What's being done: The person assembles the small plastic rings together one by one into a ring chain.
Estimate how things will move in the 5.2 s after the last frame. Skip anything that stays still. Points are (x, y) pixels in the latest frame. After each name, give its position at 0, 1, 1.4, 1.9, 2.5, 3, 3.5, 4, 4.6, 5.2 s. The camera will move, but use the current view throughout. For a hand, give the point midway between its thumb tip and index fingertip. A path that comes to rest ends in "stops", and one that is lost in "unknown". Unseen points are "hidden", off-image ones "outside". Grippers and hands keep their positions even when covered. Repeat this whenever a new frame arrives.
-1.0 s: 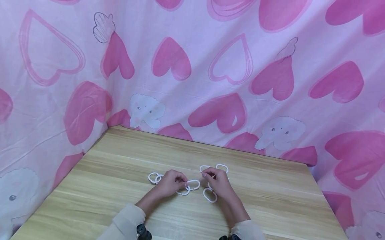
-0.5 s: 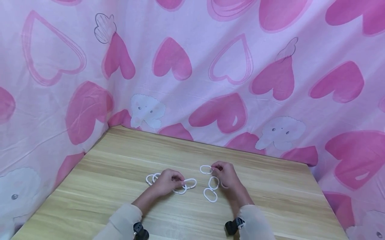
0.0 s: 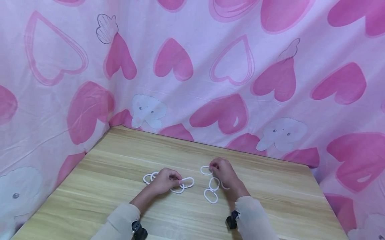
white oval plastic ring: (206, 170) (207, 171) (204, 171) (201, 177) (197, 183) (193, 184) (193, 183) (191, 183) (197, 181) (199, 180)
right hand: (211, 169) (209, 170) (208, 171) (206, 177) (201, 184) (197, 185) (197, 185) (195, 185) (201, 180) (203, 178)

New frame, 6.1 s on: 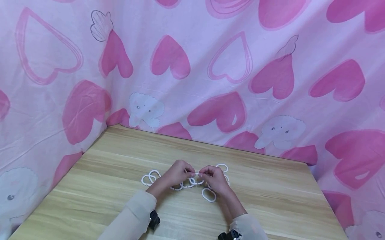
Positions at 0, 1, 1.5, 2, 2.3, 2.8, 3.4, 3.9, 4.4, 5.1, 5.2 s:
white oval plastic ring: (197, 179) (194, 174) (194, 173) (194, 172) (193, 171) (193, 172) (192, 172) (193, 172) (193, 175) (194, 178) (195, 178)
white oval plastic ring: (209, 195) (208, 195) (207, 193) (204, 196) (204, 191) (207, 186) (202, 178) (201, 178) (201, 175) stops
right hand: (200, 176) (213, 196) (209, 199) (209, 201) (210, 192) (209, 181) (206, 177) (203, 178) (204, 175) (209, 175) (209, 175)

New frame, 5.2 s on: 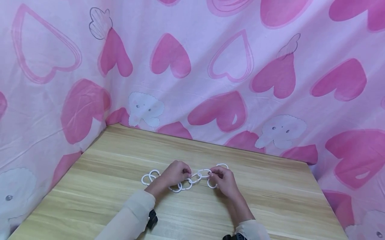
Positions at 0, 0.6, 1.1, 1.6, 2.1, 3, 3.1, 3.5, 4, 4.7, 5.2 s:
white oval plastic ring: (212, 183) (212, 183) (212, 183) (212, 183) (213, 179) (213, 176) (213, 175) (213, 167) (210, 167) (209, 171) (212, 171)
left hand: (191, 177) (199, 175) stops
right hand: (210, 175) (211, 176) (215, 173) (215, 175) (214, 176) (214, 174) (214, 172) (216, 164) (213, 165) (211, 169) (214, 168)

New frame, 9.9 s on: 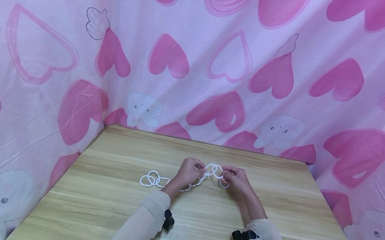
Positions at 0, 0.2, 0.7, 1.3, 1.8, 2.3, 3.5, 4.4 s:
white oval plastic ring: (224, 182) (224, 182) (224, 182) (224, 182) (224, 182) (224, 182) (226, 180) (225, 173)

